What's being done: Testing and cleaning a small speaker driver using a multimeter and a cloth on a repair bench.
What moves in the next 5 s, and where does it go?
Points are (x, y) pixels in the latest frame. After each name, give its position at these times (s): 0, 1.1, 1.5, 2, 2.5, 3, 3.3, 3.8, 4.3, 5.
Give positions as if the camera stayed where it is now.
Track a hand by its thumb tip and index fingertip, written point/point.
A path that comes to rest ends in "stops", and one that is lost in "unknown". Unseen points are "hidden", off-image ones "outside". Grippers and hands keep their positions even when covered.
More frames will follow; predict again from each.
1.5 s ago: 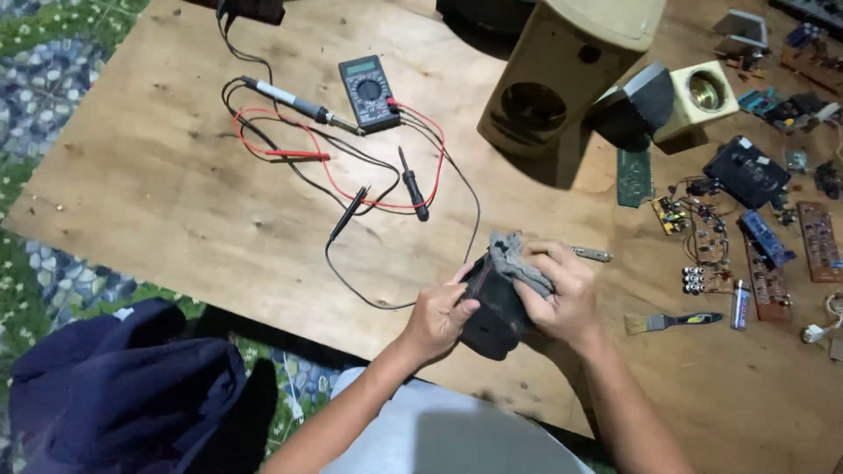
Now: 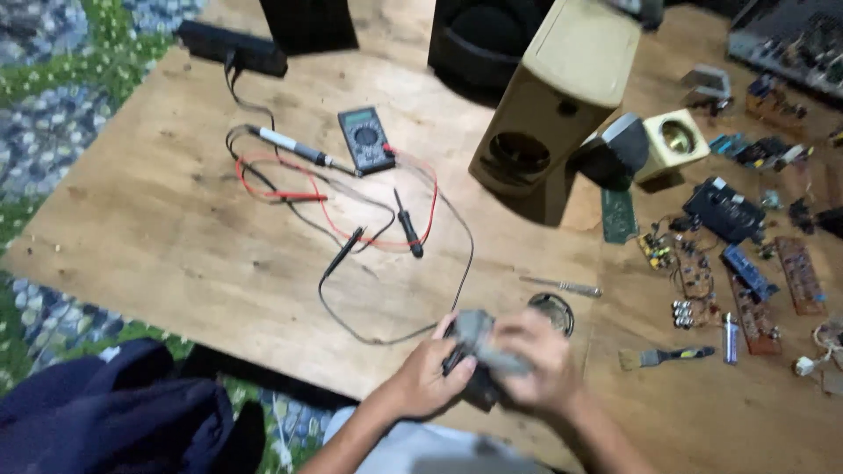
small black speaker enclosure: (474, 371) (479, 340) (502, 327) (502, 363) (510, 366) (502, 348) (500, 342) (498, 348) (515, 338) (487, 327)
grey cleaning cloth: (485, 342) (500, 313) (533, 296) (518, 314) (531, 318) (603, 313) (628, 294) (585, 282) stops
left hand: (472, 357)/(469, 363) (506, 361)/(473, 329) (490, 337)/(475, 342) (487, 360)/(471, 374) (511, 394)/(492, 367) (505, 388)/(484, 377) (504, 378)/(481, 373) (514, 388)/(484, 373) (509, 396)/(459, 282) (494, 360)/(460, 291)
right hand: (491, 352)/(496, 343) (499, 326)/(497, 316) (513, 303)/(518, 297) (501, 324)/(499, 309) (513, 328)/(519, 318) (580, 315)/(591, 295) (603, 319)/(642, 278) (492, 395)/(509, 309) (513, 389)/(548, 299) (533, 335)/(558, 287)

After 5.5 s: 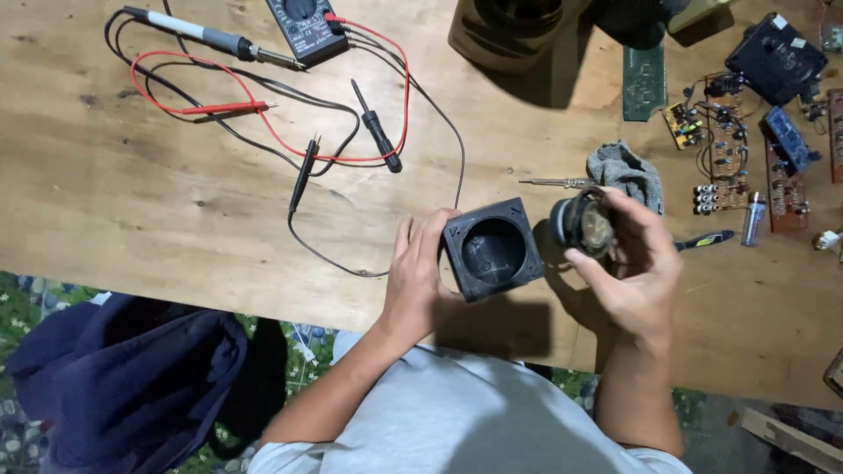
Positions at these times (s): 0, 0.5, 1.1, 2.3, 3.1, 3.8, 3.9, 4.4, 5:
small round speaker driver: (585, 224) (512, 257) (489, 259) (492, 255) (498, 253) stops
left hand: (495, 287)/(455, 210) (485, 283)/(458, 215) (455, 272)/(458, 216) (485, 267)/(456, 225) (479, 265)/(462, 225) (491, 268)/(463, 221) (496, 270)/(463, 221) (490, 264)/(463, 220) (472, 264)/(465, 220)
right hand: (568, 252)/(613, 193) (501, 300)/(524, 223) (494, 300)/(503, 224) (483, 269)/(521, 230) (489, 264)/(520, 232) (492, 270)/(524, 238) (494, 269)/(525, 236) stops

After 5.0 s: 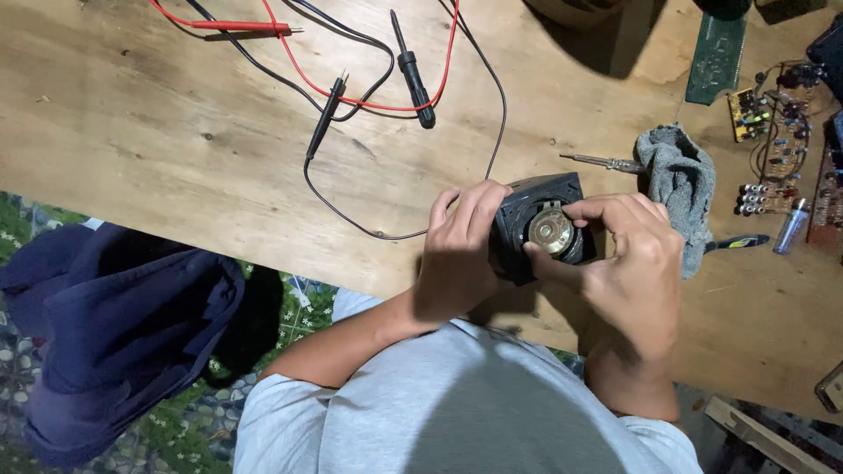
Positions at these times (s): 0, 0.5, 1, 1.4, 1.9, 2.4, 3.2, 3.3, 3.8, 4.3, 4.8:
grey cleaning cloth: (681, 192) (681, 192) (681, 192) (681, 192) (681, 192) (681, 192) (681, 192) (681, 192) (681, 192) (686, 189) (559, 228)
left hand: (506, 241)/(507, 192) (513, 234)/(508, 191) (522, 240)/(506, 191) (529, 249)/(508, 195) (542, 288)/(510, 174) (535, 272)/(529, 207) (543, 290)/(509, 191) (532, 277)/(519, 176) (540, 256)/(517, 182) (487, 223)/(493, 190) (489, 222)/(493, 189)
right hand: (532, 246)/(573, 216) (535, 246)/(575, 214) (530, 247)/(574, 217) (541, 263)/(578, 199) (566, 247)/(583, 194) (559, 245)/(568, 195) (581, 231)/(580, 190) (584, 226)/(579, 188) (617, 219)/(623, 182) (707, 200)/(724, 170) (595, 257)/(573, 237)

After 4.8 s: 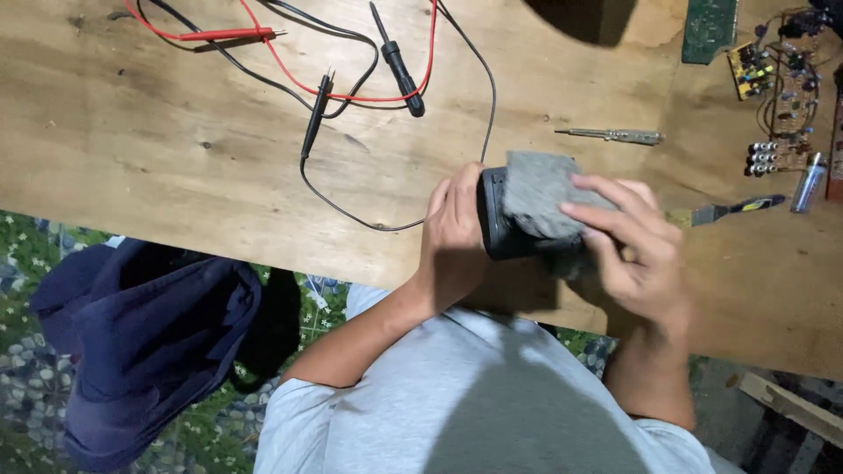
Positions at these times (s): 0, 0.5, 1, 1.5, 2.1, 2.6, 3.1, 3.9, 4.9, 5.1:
small black speaker enclosure: (522, 213) (529, 204) (530, 204) (583, 74) (586, 13) (578, 17) (576, 18) (578, 17) (577, 30) (574, 34)
grey cleaning cloth: (551, 200) (719, 202) (733, 223) stops
small round speaker driver: (535, 203) (534, 200) (537, 201) (602, 68) (600, 8) (597, 10) (595, 12) (596, 6) (597, 21) (592, 25)
black multimeter probe: (316, 115) (316, 115) (316, 115) (316, 115) (316, 115) (316, 115) (316, 115) (316, 115) (306, 120) (313, 133)
left hand: (484, 203)/(485, 170) (468, 196)/(484, 174) (521, 218)/(489, 153) (511, 202)/(477, 125) (490, 214)/(473, 162) (488, 221)/(473, 163) (483, 229)/(472, 168) (344, 152)/(254, 122) (312, 162)/(308, 163) (317, 178)/(317, 178)
right hand: (591, 227)/(569, 210) (742, 208)/(763, 171) (547, 252)/(574, 156) (551, 120)/(654, 69) (520, 51)/(648, 14) (519, 55)/outside (519, 62)/outside (573, 73)/outside (558, 68)/(604, 1) (552, 71)/(600, 9)

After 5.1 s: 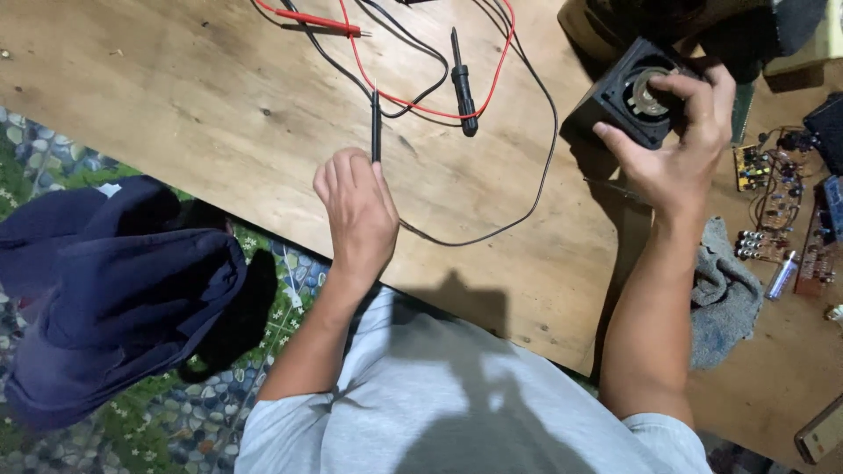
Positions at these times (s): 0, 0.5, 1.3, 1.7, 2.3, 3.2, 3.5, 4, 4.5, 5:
small black speaker enclosure: (635, 97) (526, 137) (446, 149) (474, 174) (621, 207) (580, 228) (584, 221) (586, 224) (580, 225) (570, 220)
small round speaker driver: (652, 93) (536, 139) (448, 150) (475, 178) (634, 215) (581, 232) (587, 224) (589, 231) (581, 232) (571, 224)
black multimeter probe: (375, 126) (376, 142) (362, 144) (380, 135) (436, 137) (529, 192) (536, 175) (534, 177) (524, 165) (460, 121)
left hand: (379, 166)/(375, 166) (375, 180)/(374, 192) (359, 184)/(362, 190) (373, 180)/(388, 190) (423, 177)/(437, 190) (563, 220)/(562, 178) (558, 213)/(559, 188) (562, 221)/(551, 190) (528, 201)/(539, 178) (464, 161)/(476, 147)
right hand: (606, 124)/(662, 82) (501, 189)/(538, 123) (431, 203)/(450, 139) (448, 219)/(481, 164) (576, 243)/(638, 207) (537, 259)/(590, 232) (548, 281)/(619, 217) (548, 284)/(636, 210) (549, 286)/(642, 208) (640, 306)/(723, 204)

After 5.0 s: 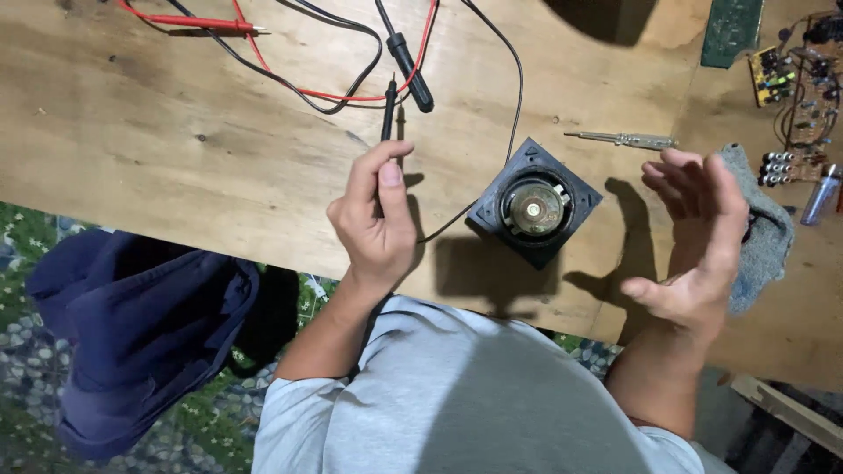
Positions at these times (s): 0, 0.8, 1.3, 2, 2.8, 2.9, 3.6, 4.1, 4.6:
small black speaker enclosure: (533, 204) (522, 198) (552, 222) (540, 208) (532, 204) (530, 201) (524, 195) (492, 172) (341, 142)
small round speaker driver: (535, 208) (528, 200) (566, 232) (547, 218) (539, 219) (534, 217) (526, 220) (582, 224) (539, 216)
black multimeter probe: (387, 118) (487, 178) (469, 178) (459, 178) (453, 176) (451, 173) (449, 169) (412, 158) (264, 144)
left hand: (393, 170)/(407, 147) (535, 239)/(524, 235) (544, 284)/(500, 168) (540, 277)/(498, 169) (534, 240)/(489, 181) (537, 253)/(490, 184) (509, 257)/(485, 177) (490, 244)/(447, 156) (388, 185)/(280, 150)
right hand: (622, 291)/(706, 162) (538, 225)/(577, 162) (528, 252)/(600, 213) (555, 264)/(585, 185) (522, 243)/(557, 192) (518, 244)/(553, 189) (513, 238)/(540, 189) (567, 256)/(614, 195) (531, 224)/(562, 193)

